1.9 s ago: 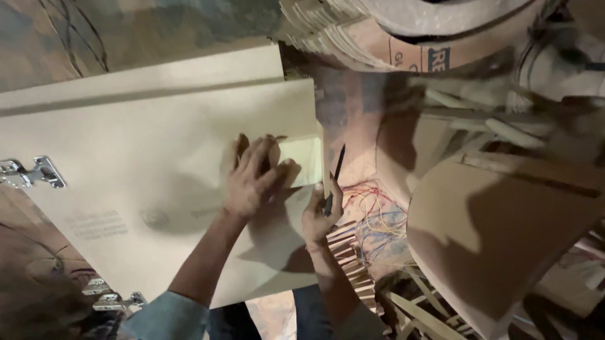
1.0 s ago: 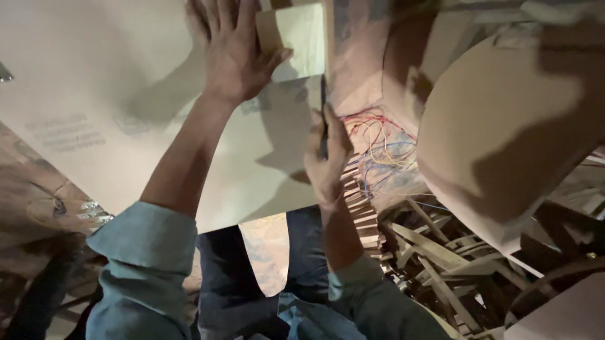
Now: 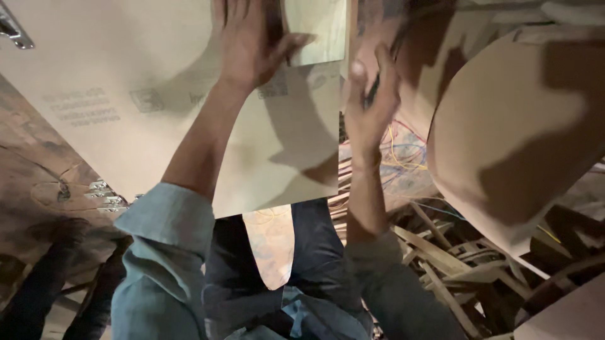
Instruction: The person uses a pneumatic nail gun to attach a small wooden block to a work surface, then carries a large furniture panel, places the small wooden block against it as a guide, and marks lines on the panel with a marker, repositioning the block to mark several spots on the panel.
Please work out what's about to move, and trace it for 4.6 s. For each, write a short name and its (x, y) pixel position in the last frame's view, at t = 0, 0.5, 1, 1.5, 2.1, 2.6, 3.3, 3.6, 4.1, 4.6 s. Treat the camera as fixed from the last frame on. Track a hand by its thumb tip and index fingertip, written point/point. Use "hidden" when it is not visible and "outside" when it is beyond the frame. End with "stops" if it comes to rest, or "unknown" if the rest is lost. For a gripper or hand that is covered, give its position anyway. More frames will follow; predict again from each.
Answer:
small wooden guide block: (317, 28) (411, 89) (353, 104) (386, 144) outside (349, 201) (258, 238) (238, 238) (217, 197) (225, 209)
black marker pen: (378, 80) hidden hidden hidden (582, 225) hidden hidden hidden hidden (228, 229)
hinged panel with printed stamps: (184, 80) (197, 81) (202, 76) (216, 77) (97, 11) hidden hidden hidden hidden hidden
plain hinged panel: outside outside outside outside outside outside outside (215, 113) (316, 185) (316, 185)
left hand: (297, 45)/outside (259, 202)/(253, 172) (131, 162)/(111, 164) (117, 167)/(120, 180) outside outside (173, 175)/(172, 163) (193, 172)/(186, 161) (195, 194)/(220, 181) (212, 206)/(247, 202)
right hand: (357, 67)/(373, 47) (412, 113)/(402, 95) (360, 122)/(365, 105) (384, 168)/(395, 144) outside (348, 215)/(342, 194) (244, 247)/(252, 232) (220, 245)/(238, 230) (206, 191)/(220, 197) (222, 218)/(227, 213)

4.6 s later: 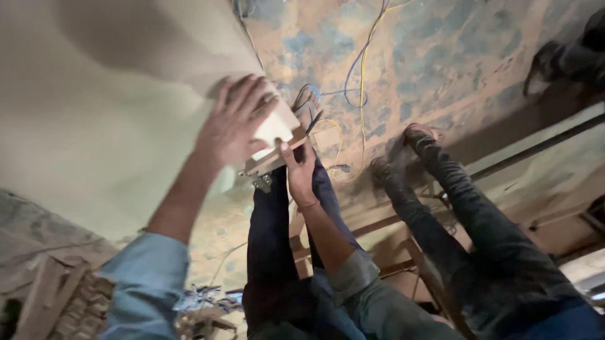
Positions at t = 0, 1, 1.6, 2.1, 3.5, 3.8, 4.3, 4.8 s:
small wooden guide block: (276, 130) (293, 99) (294, 95) (285, 89) (300, 89) (301, 91) (297, 93) (284, 100)
black marker pen: (313, 124) (328, 80) (329, 71) (326, 78) (269, 155) (274, 158) (278, 184) (312, 127)
left hand: (268, 148)/(271, 98) (278, 95)/(308, 64) (266, 104)/(298, 68) (276, 94)/(302, 69) (293, 83)/(306, 56) (296, 84)/(307, 59) (291, 85)/(312, 59) (271, 103)/(281, 52)
right hand: (282, 139)/(292, 122) (289, 107)/(300, 82) (292, 104)/(300, 83) (294, 102)/(302, 82) (264, 144)/(260, 132) (267, 147)/(272, 144) (272, 154)/(265, 139) (289, 119)/(291, 113)

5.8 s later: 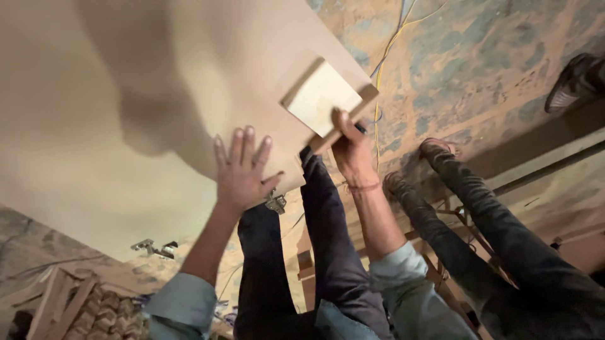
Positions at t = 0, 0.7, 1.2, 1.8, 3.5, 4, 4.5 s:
small wooden guide block: (324, 99) (304, 129) (301, 131) (303, 129) (314, 125) (314, 125) (302, 132)
black marker pen: (360, 127) (334, 153) (327, 157) (331, 157) (286, 195) (299, 197) (332, 161)
left hand: (283, 171)/(268, 135) (311, 183)/(290, 137) (308, 158)/(294, 131) (314, 163)/(300, 131) (311, 128)/(282, 93) (313, 130)/(277, 70) (296, 120)/(253, 75)
right hand: (344, 110)/(339, 100) (316, 143)/(315, 131) (312, 149)/(311, 136) (317, 149)/(315, 136) (279, 181)/(275, 171) (295, 187)/(297, 187) (305, 165)/(317, 144)

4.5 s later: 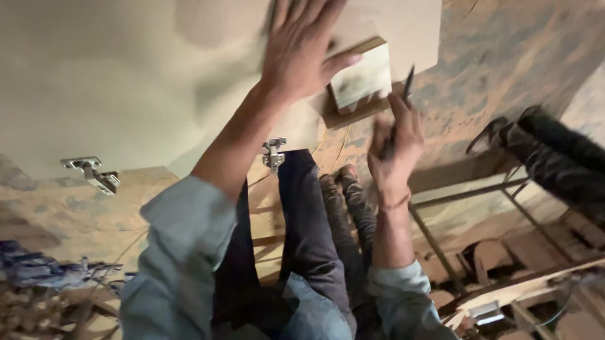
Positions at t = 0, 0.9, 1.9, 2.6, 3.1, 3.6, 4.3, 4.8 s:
small wooden guide block: (360, 77) (526, 173) (498, 226) outside outside outside outside outside
black marker pen: (398, 113) (531, 185) (527, 224) outside outside outside outside hidden
plain hinged panel: (161, 61) (183, 49) (116, 201) hidden hidden hidden hidden hidden
plain hinged panel: hidden hidden hidden (109, 47) (95, 46) (98, 50) (40, 1) outside
left hand: (355, 64)/outside (312, 105)/(323, 86) (212, 260)/(225, 224) (267, 167)/(253, 172) (192, 144)/(191, 146) (179, 168)/(218, 163) outside outside
right hand: (365, 110)/(387, 92) (486, 178)/(559, 149) (473, 241)/(529, 202) outside outside outside unknown

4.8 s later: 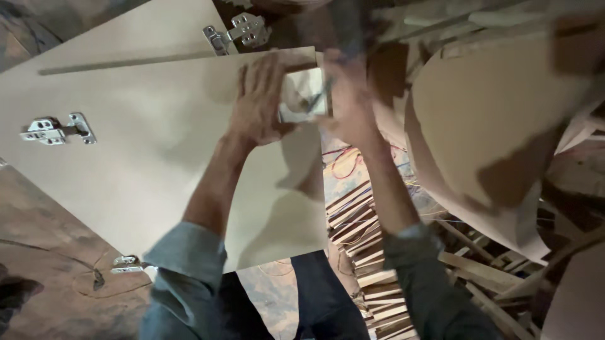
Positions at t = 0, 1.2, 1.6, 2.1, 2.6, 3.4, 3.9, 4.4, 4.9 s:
small wooden guide block: (304, 94) (290, 78) (292, 79) (294, 79) (295, 78) (300, 127) (302, 133) (301, 132) (290, 130)
black marker pen: (320, 96) (319, 92) (312, 148) (324, 126) (334, 98) (329, 145) (331, 155) (332, 156) (322, 149)
left hand: (293, 127)/(281, 59) (290, 75)/(288, 49) (292, 75)/(294, 55) (297, 74)/(295, 46) unknown
right hand: (314, 115)/(331, 66) (308, 92)/(318, 74) (307, 140)/(308, 131) (314, 118)/(316, 113) (323, 97)/(327, 82) (309, 146)/(318, 132) (313, 150)/(319, 141) (313, 150)/(321, 140) (303, 149)/(310, 136)

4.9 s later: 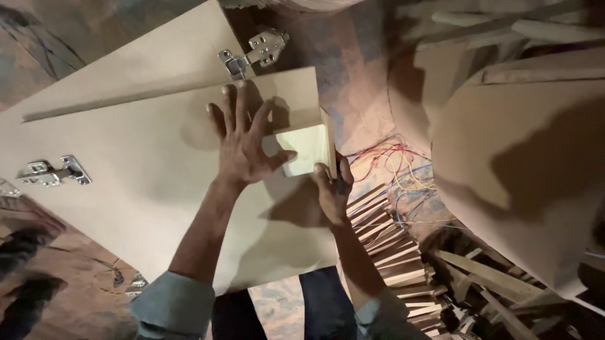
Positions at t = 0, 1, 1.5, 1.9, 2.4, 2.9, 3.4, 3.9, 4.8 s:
small wooden guide block: (305, 149) (306, 146) (307, 141) (305, 141) (380, 195) (348, 300) (328, 336) outside (292, 288)
black marker pen: (339, 168) (330, 199) (289, 206) (357, 172) (404, 226) (360, 328) hidden hidden hidden
left hand: (293, 156)/(271, 102) (297, 153)/(275, 99) (291, 151)/(272, 102) (295, 146)/(266, 95) (281, 250)/(263, 220) (256, 293)/(248, 273) (210, 299)/(189, 287) (192, 299)/(163, 289) (90, 199)/(52, 201)
right hand: (319, 168)/(326, 153) (327, 185)/(331, 175) (281, 195)/(282, 185) (335, 159)/(358, 142) (393, 207)/(392, 193) (356, 310)/(352, 305) outside outside/(331, 339) (296, 289)/(299, 287)

